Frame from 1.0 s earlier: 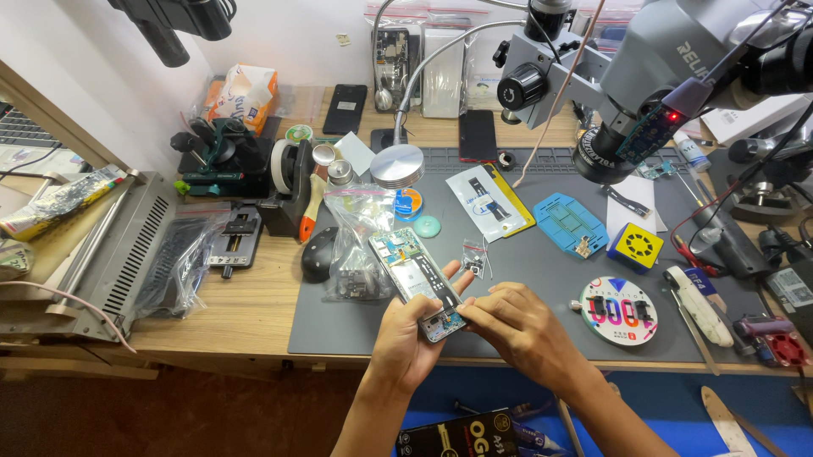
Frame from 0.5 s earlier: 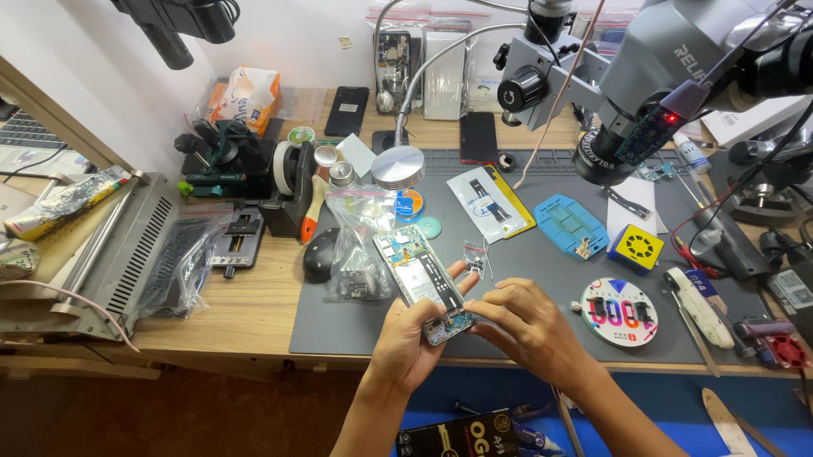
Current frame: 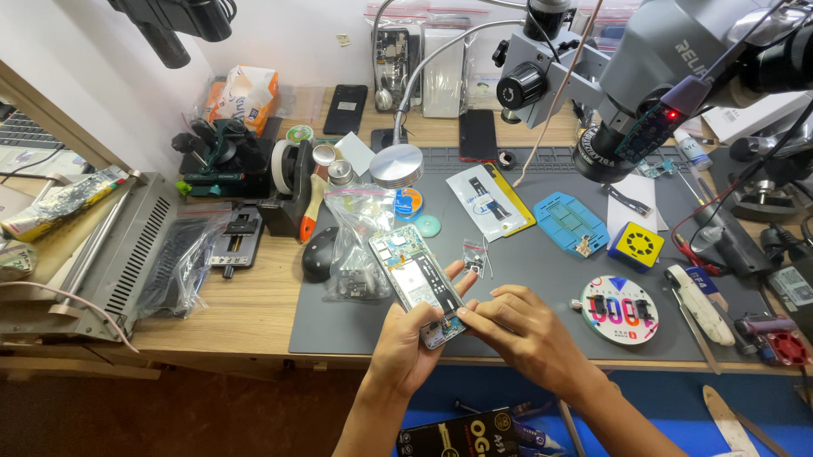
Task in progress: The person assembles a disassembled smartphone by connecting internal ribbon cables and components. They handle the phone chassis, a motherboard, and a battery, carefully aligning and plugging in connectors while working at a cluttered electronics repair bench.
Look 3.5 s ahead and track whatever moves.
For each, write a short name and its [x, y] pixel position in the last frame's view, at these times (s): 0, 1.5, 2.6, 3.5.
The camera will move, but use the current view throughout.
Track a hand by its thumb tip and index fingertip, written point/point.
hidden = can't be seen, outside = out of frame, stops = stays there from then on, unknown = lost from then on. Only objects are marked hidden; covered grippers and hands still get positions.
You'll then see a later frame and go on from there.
open smartphone chassis with exposed internals: [418, 286] [460, 311] [463, 316] [466, 319]
left hand: [442, 315]/[451, 265] [439, 293]/[454, 280] [447, 299]/[460, 285] [452, 304]/[463, 281]
right hand: [480, 322]/[460, 315] [470, 308]/[484, 265] [457, 292]/[463, 253] [468, 296]/[462, 256]

